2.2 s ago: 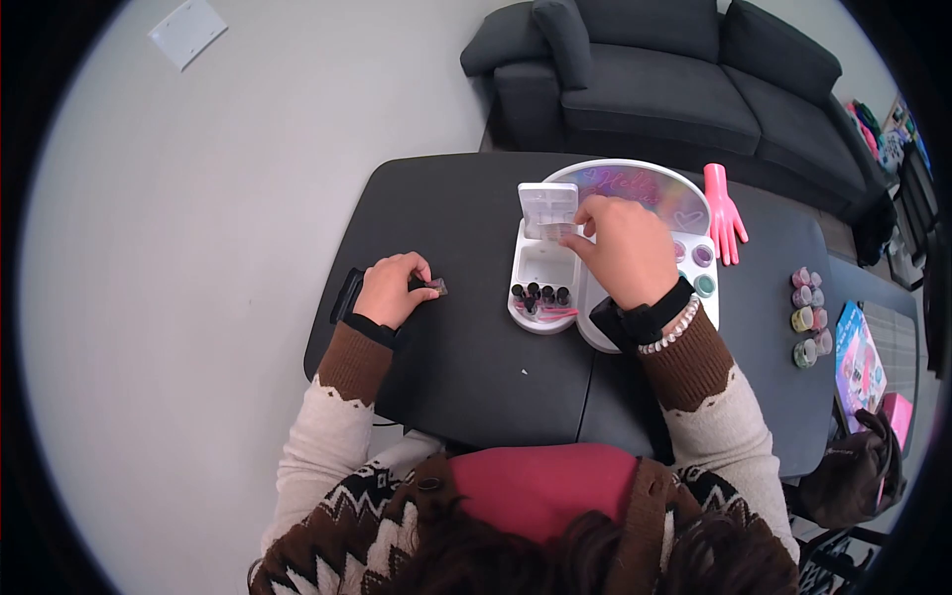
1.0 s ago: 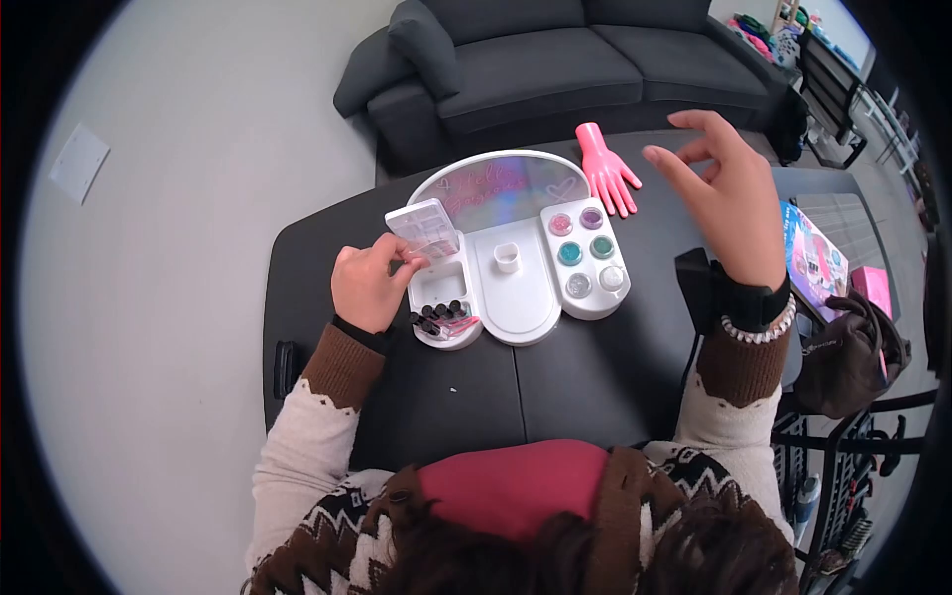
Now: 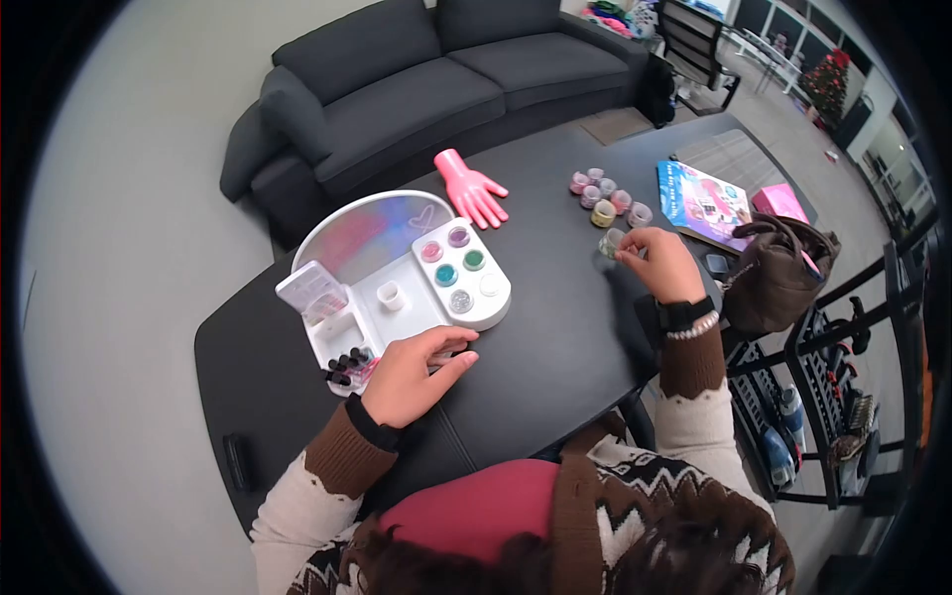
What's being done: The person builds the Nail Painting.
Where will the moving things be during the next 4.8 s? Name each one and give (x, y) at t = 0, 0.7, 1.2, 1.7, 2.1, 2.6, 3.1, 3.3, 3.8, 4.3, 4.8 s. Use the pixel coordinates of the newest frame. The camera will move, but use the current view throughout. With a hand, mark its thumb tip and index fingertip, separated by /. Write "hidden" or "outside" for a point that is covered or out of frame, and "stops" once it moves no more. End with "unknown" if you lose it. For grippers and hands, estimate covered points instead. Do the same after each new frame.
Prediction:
green patterned foil roll: (611, 242) (455, 276) (479, 300) (462, 299) (465, 302) (465, 292) (467, 299) (463, 298) (444, 294) (445, 296) (450, 301)
yellow foil roll: (602, 214) (602, 214) (592, 213) (472, 293) (473, 299) (471, 290) (475, 297) (473, 296) hidden hidden hidden
lilac patterned foil roll: (591, 196) (591, 196) (591, 196) (591, 196) (591, 196) (591, 196) (585, 197) (554, 208) (462, 293) (469, 295) (473, 297)
left hand: (469, 354)/(471, 331) (456, 284)/(460, 276) (474, 299)/(484, 291) (463, 295)/(474, 285) (463, 295)/(474, 289) (466, 296)/(470, 283) (466, 299)/(466, 281) (463, 298)/(466, 278) (456, 297)/(461, 285) stops
right hand: (620, 253)/(625, 249) (501, 251)/(503, 230) (585, 211)/(606, 192) (485, 298)/(473, 282) (486, 301)/(479, 289) (498, 254)/(498, 211) (583, 200)/(591, 196) (554, 216)/(559, 213) (479, 304)/(459, 291) (482, 304)/(472, 290) (474, 305)/(475, 295)

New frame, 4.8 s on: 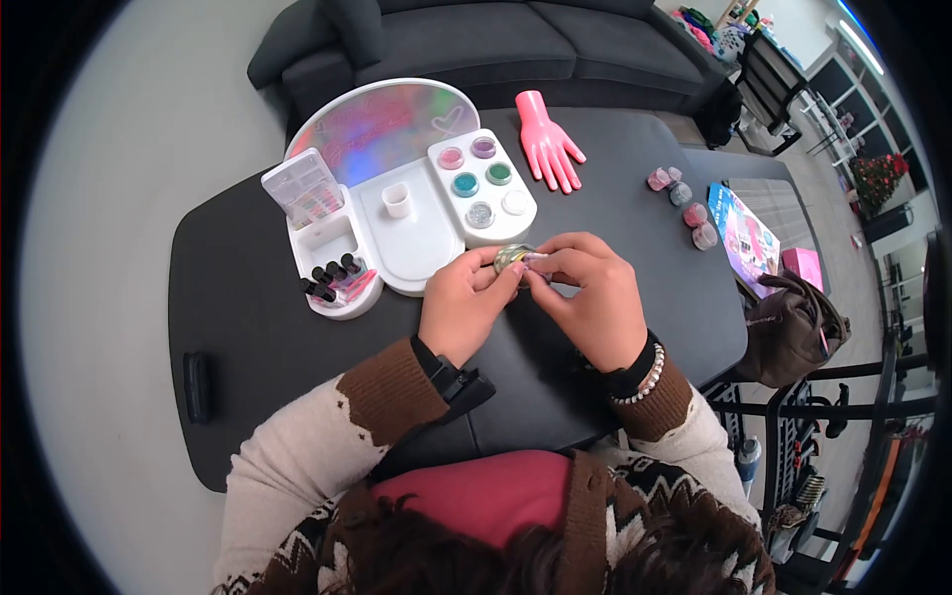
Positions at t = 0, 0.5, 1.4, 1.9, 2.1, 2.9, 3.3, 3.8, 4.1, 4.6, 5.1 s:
green patterned foil roll: (515, 262) (509, 256) (526, 297) (499, 339) (499, 339) (499, 339) (499, 339) (499, 339) (499, 339) (499, 339) (517, 310)
pink patterned foil roll: (657, 178) (657, 178) (629, 164) (471, 294) (442, 322) (439, 343) (448, 361) (431, 329) (452, 347) (469, 334) (538, 289)
left hand: (514, 260)/(516, 249) (511, 254)/(516, 245) (518, 295)/(516, 256) (456, 274)/(475, 259) (435, 311)/(452, 295) (452, 352)/(453, 300) (447, 347)/(446, 283) (410, 310)/(429, 264) (433, 341)/(441, 273) (442, 342)/(455, 278) (501, 319)/(518, 294)
right hand: (533, 273)/(537, 262) (531, 270)/(524, 236) (631, 161)/(627, 155) (460, 322)/(470, 253) (461, 328)/(462, 281) (454, 333)/(431, 285) (455, 388)/(423, 320) (446, 348)/(454, 336) (462, 332)/(473, 313) (479, 348)/(465, 316) (545, 288)/(540, 276)

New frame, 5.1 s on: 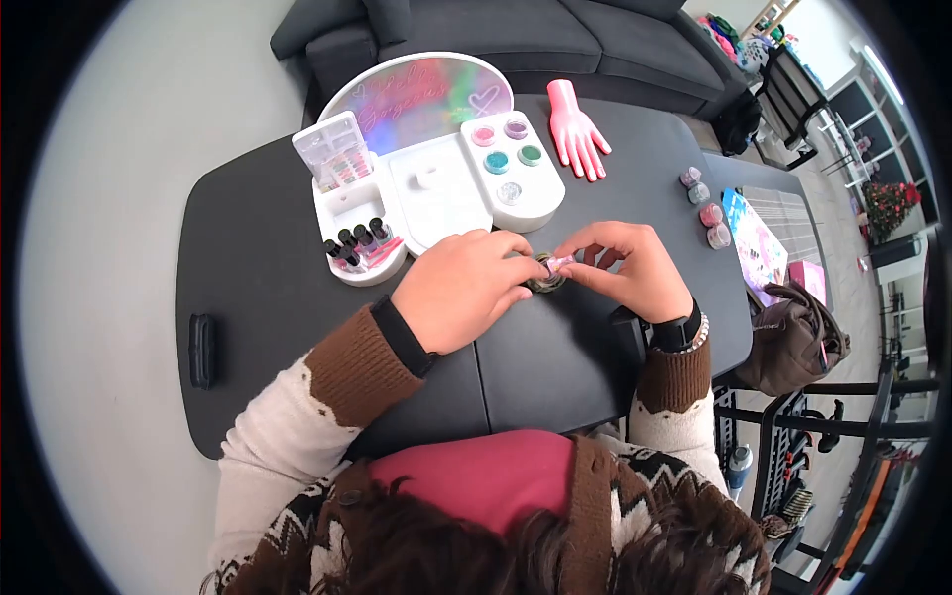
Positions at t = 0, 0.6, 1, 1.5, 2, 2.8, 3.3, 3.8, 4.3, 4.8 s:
green patterned foil roll: (544, 275) (535, 267) (537, 271) (528, 272) (549, 269) (346, 169) (342, 218) stops
pink patterned foil roll: (559, 265) (551, 275) (549, 275) (536, 280) hidden hidden hidden hidden hidden hidden
white and pink foil roll: (718, 237) (718, 237) (718, 237) (718, 237) (718, 237) (718, 237) (718, 237) (715, 211) (707, 171) (535, 203)
left hand: (522, 290)/(540, 267) (517, 293)/(527, 278) (517, 294)/(524, 282) (515, 294)/(516, 287) (519, 284)/(520, 272) (344, 194)/(338, 153) (325, 227)/(345, 200) (293, 221)/(343, 204) (557, 262)/(570, 208) (520, 219)/(514, 191)
right hand: (566, 264)/(561, 252) (558, 281)/(552, 266) (553, 277)/(552, 268) (541, 285)/(543, 268) (548, 299)/(547, 270) (509, 234)/(532, 168) (556, 217)/(566, 176) (703, 187)/(728, 170) (697, 175)/(733, 156) (549, 226)/(588, 149)

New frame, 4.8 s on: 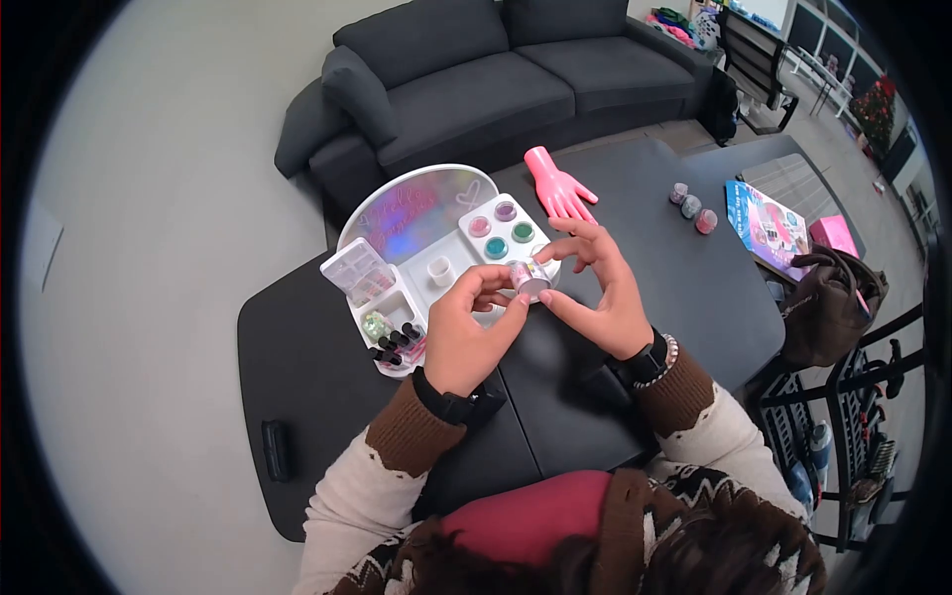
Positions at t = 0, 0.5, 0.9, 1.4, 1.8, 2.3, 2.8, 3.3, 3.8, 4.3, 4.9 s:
white and pink foil roll: (530, 278) (520, 290) (529, 278) (526, 280) (524, 279) (516, 286) (510, 285) (521, 296) (540, 305) (542, 298) (522, 294)
coral pink foil roll: (705, 222) (705, 222) (705, 222) (705, 222) (668, 206) (537, 290) (536, 282) (535, 297) (541, 309) (543, 304) (523, 298)
left hand: (521, 295)/(512, 271) (512, 292)/(506, 269) (526, 293)/(506, 255) (520, 296)/(497, 267) (512, 290)/(500, 281) (518, 294)/(499, 270) (518, 292)/(496, 260) (533, 305)/(504, 262) (532, 313)/(507, 264) (524, 309)/(492, 256) (511, 297)/(484, 249)
right hand: (544, 296)/(557, 219) (531, 312)/(530, 247) (540, 294)/(540, 236) (687, 197)/(712, 176) (665, 206)/(669, 188) (551, 300)/(539, 277) (551, 293)/(541, 271) (539, 314)/(541, 270) (545, 306)/(546, 252) (547, 297)/(555, 242) (536, 307)/(528, 262)

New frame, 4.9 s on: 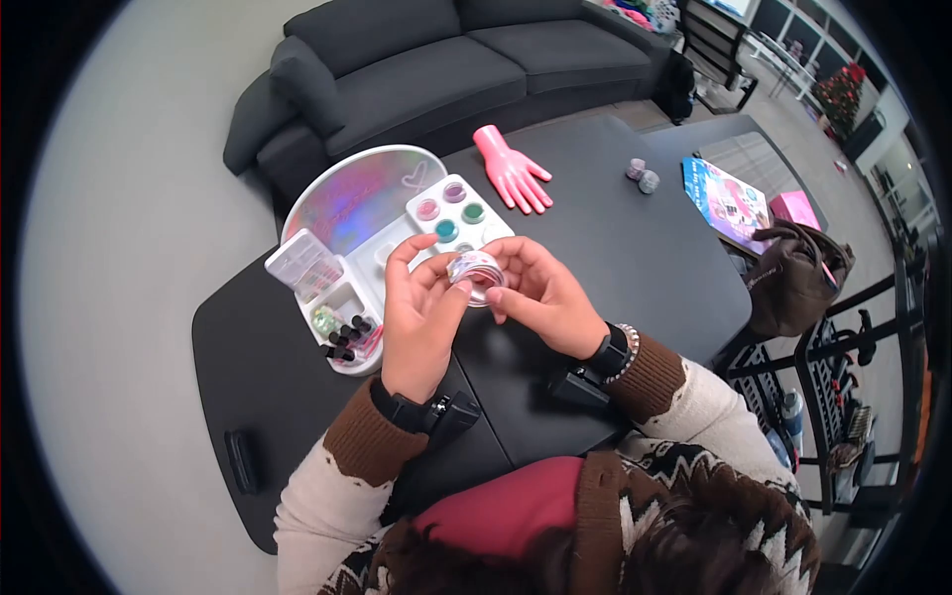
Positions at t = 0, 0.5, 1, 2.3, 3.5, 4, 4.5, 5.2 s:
white and pink foil roll: (476, 277) (486, 279) (475, 271) (474, 276) (471, 277) (467, 266) (510, 336) (465, 292)
blue patterned foil roll: (649, 181) (649, 178) (515, 245) (492, 277) (476, 287) (471, 270) hidden hidden
purple patterned foil roll: (635, 170) (635, 170) (635, 170) (635, 170) (635, 170) (635, 170) (618, 170) (483, 294)
left hand: (465, 280)/(434, 231) (478, 277)/(445, 233) (466, 271)/(435, 237) (475, 279)/(439, 240) (461, 281)/(418, 230) (465, 270)/(421, 224) (511, 333)/(496, 311) (465, 293)/(441, 270)
right hand: (492, 289)/(481, 243) (648, 182)/(652, 160) (526, 253)/(527, 224) (499, 287)/(492, 230) (484, 298)/(499, 214) (571, 194)/(573, 158) (615, 172)/(611, 158) (494, 302)/(487, 285)

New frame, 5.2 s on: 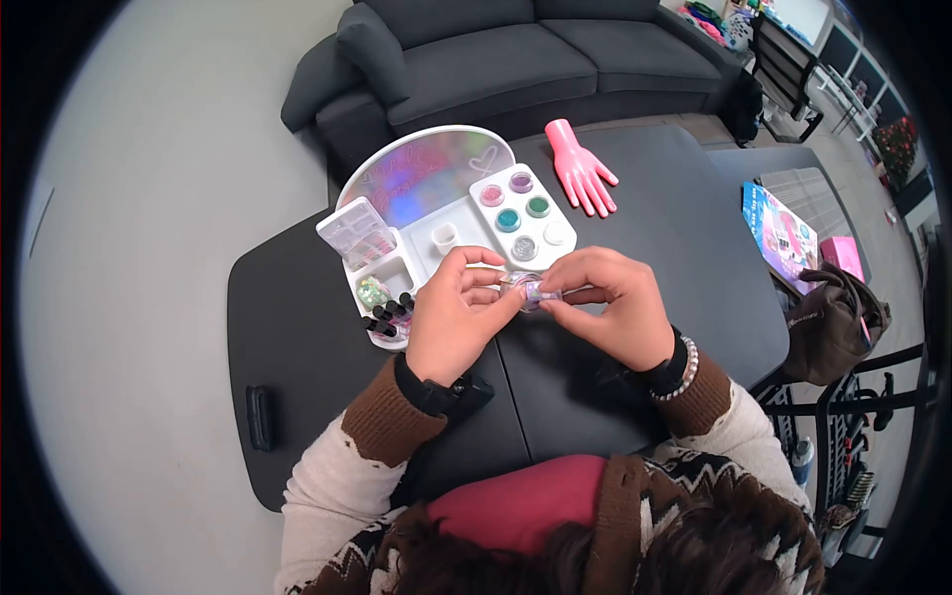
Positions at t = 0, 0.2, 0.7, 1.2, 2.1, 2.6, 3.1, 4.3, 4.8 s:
white and pink foil roll: (521, 287) (518, 285) (521, 287) (517, 285) (513, 295) (518, 300) (514, 286) (391, 275) (396, 279)
left hand: (521, 289)/(500, 261) (517, 282)/(492, 253) (521, 288)/(500, 253) (523, 296)/(495, 241) (517, 299)/(482, 248) (524, 305)/(490, 253) (510, 288)/(483, 243) (359, 306)/(353, 292) (361, 300)/(345, 276)
right hand: (551, 303)/(546, 285) (551, 304)/(545, 286) (547, 292)/(549, 272) (547, 292)/(549, 273) (535, 309)/(541, 293) (539, 313)/(544, 303) (538, 306)/(528, 275) (398, 281)/(381, 270) (414, 250)/(395, 228)

